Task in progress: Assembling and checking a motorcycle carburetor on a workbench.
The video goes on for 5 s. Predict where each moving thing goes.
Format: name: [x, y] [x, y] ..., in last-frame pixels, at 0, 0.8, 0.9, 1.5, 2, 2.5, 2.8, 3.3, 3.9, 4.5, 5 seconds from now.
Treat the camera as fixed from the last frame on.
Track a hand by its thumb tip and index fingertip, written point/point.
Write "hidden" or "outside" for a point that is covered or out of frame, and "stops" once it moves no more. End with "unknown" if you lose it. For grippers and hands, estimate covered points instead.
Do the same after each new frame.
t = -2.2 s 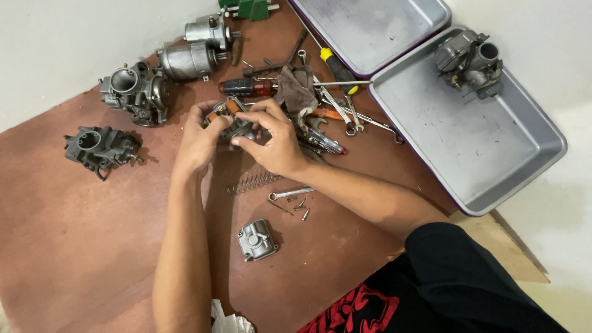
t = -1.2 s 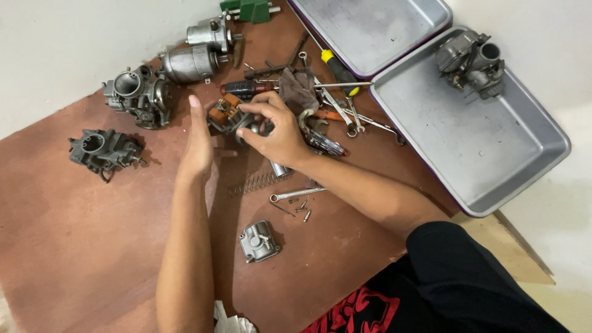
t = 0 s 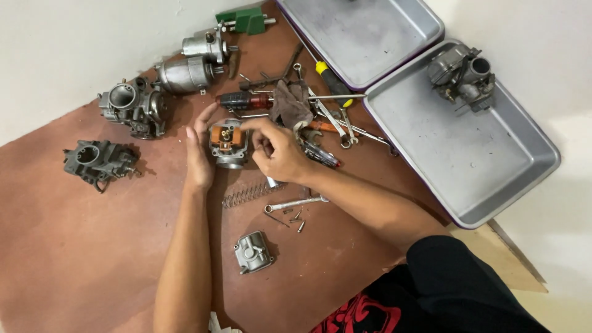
silver float bowl cover: [253, 253] [253, 253] [253, 253] [253, 253] [253, 253] [249, 256] [238, 208] [252, 164] [256, 106] [255, 95] [254, 100]
right hand: [259, 145]/[243, 125] [258, 145]/[236, 129] [258, 144]/[238, 124] [265, 128]/[249, 112] [268, 161]/[267, 156] [272, 261]/[237, 243] [259, 216]/[228, 197] [276, 158]/[233, 146] [286, 109]/[253, 83] [288, 80]/[252, 68] [286, 111]/[245, 74]

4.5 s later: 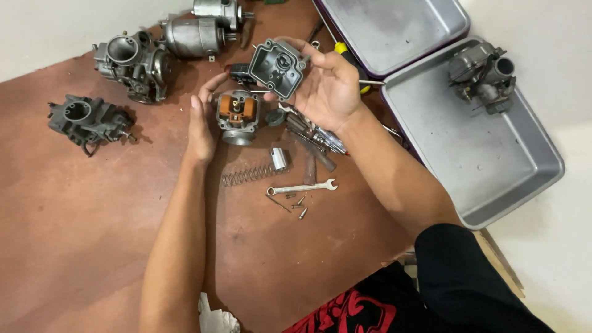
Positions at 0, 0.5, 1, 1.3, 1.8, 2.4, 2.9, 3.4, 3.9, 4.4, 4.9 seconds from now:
carburetor body with orange float: [239, 116] [239, 115] [240, 118] [239, 116] [240, 116] [243, 117] [244, 118] [245, 120] [243, 126] [243, 130] [242, 132]
silver float bowl cover: [278, 69] [277, 75] [275, 76] [278, 72] [279, 72] [280, 72] [277, 78] [265, 79] [253, 91] [248, 101] [245, 108]
left hand: [194, 96]/[227, 72] [194, 96]/[227, 74] [193, 100]/[226, 75] [197, 97]/[229, 73] [196, 97]/[229, 73] [228, 109]/[225, 74] [228, 108]/[234, 79] [207, 98]/[234, 81] [200, 95]/[236, 81] stops
right hand: [315, 59]/[278, 39] [309, 91]/[270, 45] [305, 85]/[279, 59] [306, 76]/[282, 52] [309, 68]/[281, 53] [310, 68]/[284, 51] [299, 84]/[277, 52] [291, 99]/[264, 32] [282, 104]/[243, 56] [278, 109]/[233, 72] [273, 111]/[229, 83]

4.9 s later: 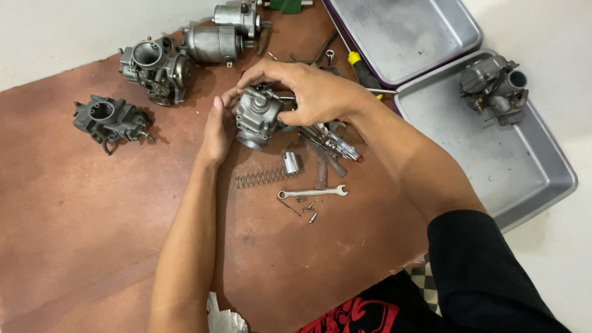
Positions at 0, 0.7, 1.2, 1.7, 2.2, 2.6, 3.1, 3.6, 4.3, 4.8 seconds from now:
carburetor body with orange float: [253, 134] [253, 136] [252, 136] [252, 136] [253, 135] [252, 138] [258, 129] [250, 130] [250, 132] [243, 140]
silver float bowl cover: [259, 110] [258, 116] [257, 116] [256, 114] [257, 114] [256, 116] [254, 121] [246, 120] stops
left hand: [216, 97]/[249, 85] [213, 99]/[242, 83] [221, 103]/[244, 86] [217, 101]/[242, 83] [220, 104]/[245, 84] [224, 107]/[241, 81] [211, 103]/[233, 77] [203, 100]/[231, 75] [192, 98]/[233, 78] [193, 97]/[235, 78]
right hand: [286, 114]/[245, 86] [279, 123]/[239, 94] [277, 122]/[240, 97] [269, 128]/[245, 89] [272, 123]/[250, 93] [293, 125]/[260, 97] [280, 138]/[263, 92] [258, 153]/[260, 100] [272, 145]/[264, 99] [273, 115]/[256, 87]

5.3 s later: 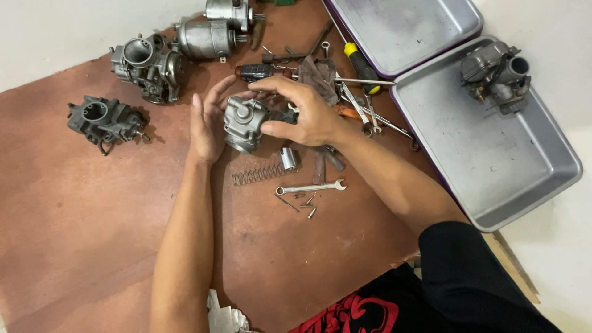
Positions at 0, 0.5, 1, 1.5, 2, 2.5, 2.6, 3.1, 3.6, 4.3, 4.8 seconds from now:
carburetor body with orange float: [242, 139] [243, 141] [245, 111] [245, 110] [243, 133] [242, 138] [240, 139] [235, 140] stops
silver float bowl cover: [246, 117] [245, 118] [256, 82] [257, 81] [245, 109] [244, 119] [243, 118] stops
left hand: [190, 97]/[233, 76] [196, 96]/[234, 76] [205, 95]/[239, 78] [220, 102]/[241, 80] [238, 123]/[241, 84] [233, 133]/[241, 85] [222, 123]/[239, 85] [204, 108]/[236, 81] [207, 110]/[237, 83] [198, 104]/[237, 83] [197, 102]/[242, 84]
right hand: [263, 127]/[250, 89] [258, 140]/[231, 115] [265, 115]/[247, 61] [265, 113]/[249, 61] [251, 137]/[231, 99] [256, 130]/[234, 107] [255, 131]/[234, 106] [254, 134]/[233, 108] [254, 137]/[233, 113] [244, 133]/[229, 98] [251, 124]/[240, 93]

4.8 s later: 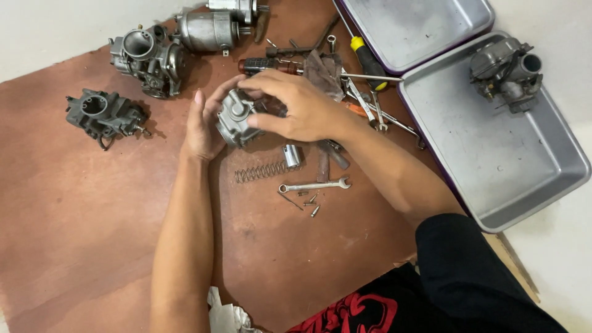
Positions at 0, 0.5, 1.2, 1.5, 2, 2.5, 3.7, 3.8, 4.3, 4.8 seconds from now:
carburetor body with orange float: [234, 134] [235, 135] [237, 136] [242, 140] stops
left hand: [196, 93]/[243, 74] [191, 90]/[242, 75] [189, 91]/[241, 75] [193, 97]/[240, 78] [194, 99]/[241, 78] [198, 104]/[241, 81] stops
right hand: [253, 118]/[241, 85] [263, 143]/[245, 81] [269, 128]/[247, 85] [271, 123]/[250, 85] [295, 142]/[288, 134] [313, 174]/[308, 174] [315, 169]/[308, 166] [318, 172]/[312, 169] [320, 183]/[315, 182] [320, 182]/[314, 180]

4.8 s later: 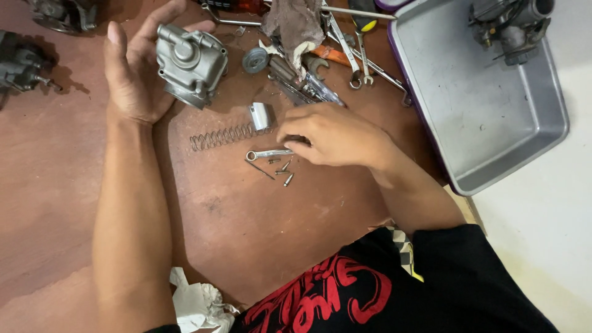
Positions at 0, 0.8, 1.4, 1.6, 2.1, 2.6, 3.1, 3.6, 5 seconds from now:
carburetor body with orange float: [189, 91] [191, 93] [189, 96] [194, 97] [197, 105] [198, 105] [197, 110] hidden [190, 91]
left hand: [112, 33]/[182, 0] [107, 31]/[182, 1] [109, 26]/[174, 26] [121, 28]/[178, 13] [122, 24]/[180, 26] [113, 21]/[179, 18] [100, 22]/[177, 9] [92, 25]/[178, 1] [102, 27]/outside
right hand: [292, 143]/[284, 139] [257, 138]/[250, 135] [162, 57]/[168, 69] [162, 45]/[158, 46] [165, 57]/[151, 53] [157, 51]/[144, 50] [157, 57]/[150, 57] [146, 66]/[153, 66] [262, 109]/[254, 114]

